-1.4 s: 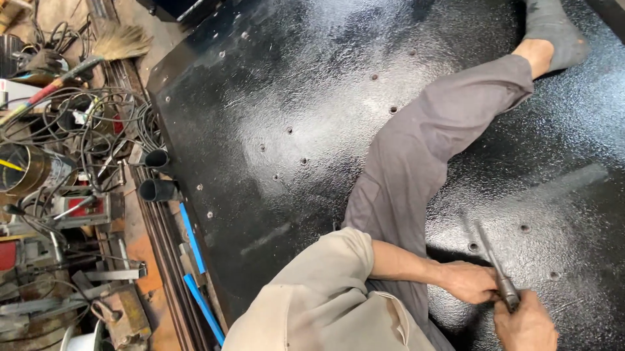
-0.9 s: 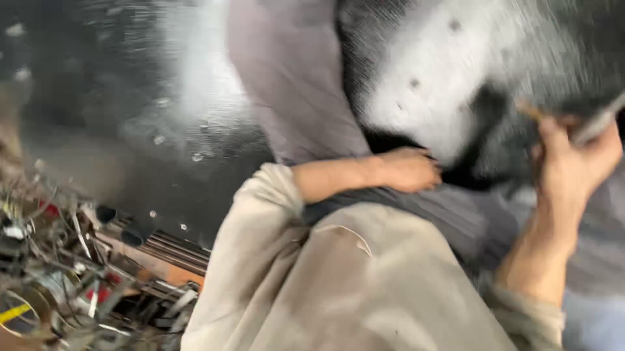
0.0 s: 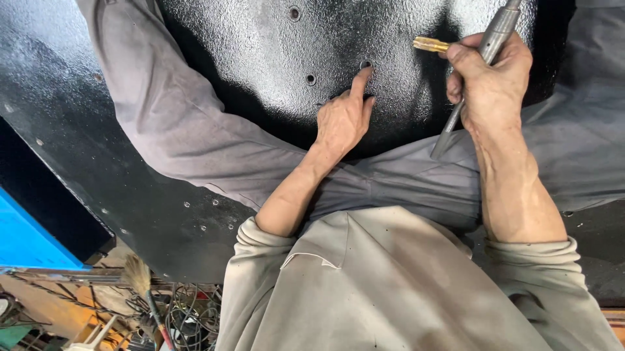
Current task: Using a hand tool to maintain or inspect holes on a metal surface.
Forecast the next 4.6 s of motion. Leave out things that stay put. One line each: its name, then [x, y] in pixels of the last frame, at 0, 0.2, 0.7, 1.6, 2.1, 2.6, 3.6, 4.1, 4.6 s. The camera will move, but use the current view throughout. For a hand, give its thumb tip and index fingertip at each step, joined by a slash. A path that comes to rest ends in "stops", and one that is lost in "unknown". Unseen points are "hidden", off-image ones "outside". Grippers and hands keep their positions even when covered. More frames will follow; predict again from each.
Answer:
steel tap wrench with gold tap: [490, 49] [482, 52] [498, 54] outside outside outside outside outside outside
left hand: [372, 100]/[367, 65] [375, 87]/[367, 61] [341, 81]/[338, 56] outside outside outside outside outside/[586, 14] outside
right hand: [456, 47]/[472, 43] [449, 51]/[464, 46] [467, 54]/[483, 49] outside outside outside outside outside outside

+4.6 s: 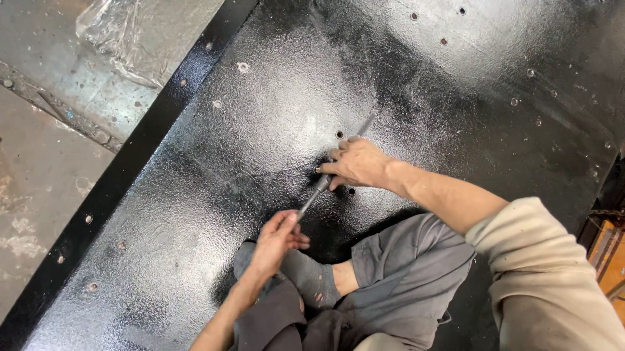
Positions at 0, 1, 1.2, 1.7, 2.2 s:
left hand: [294, 218]/[302, 216] [331, 219]/[336, 213] [338, 224]/[344, 219] [311, 219]/[316, 216] [321, 210]/[322, 200]
right hand: [336, 194]/[331, 173] [315, 161]/[323, 163] [318, 163]/[336, 138] [327, 196]/[321, 161] [314, 157]/[324, 175]

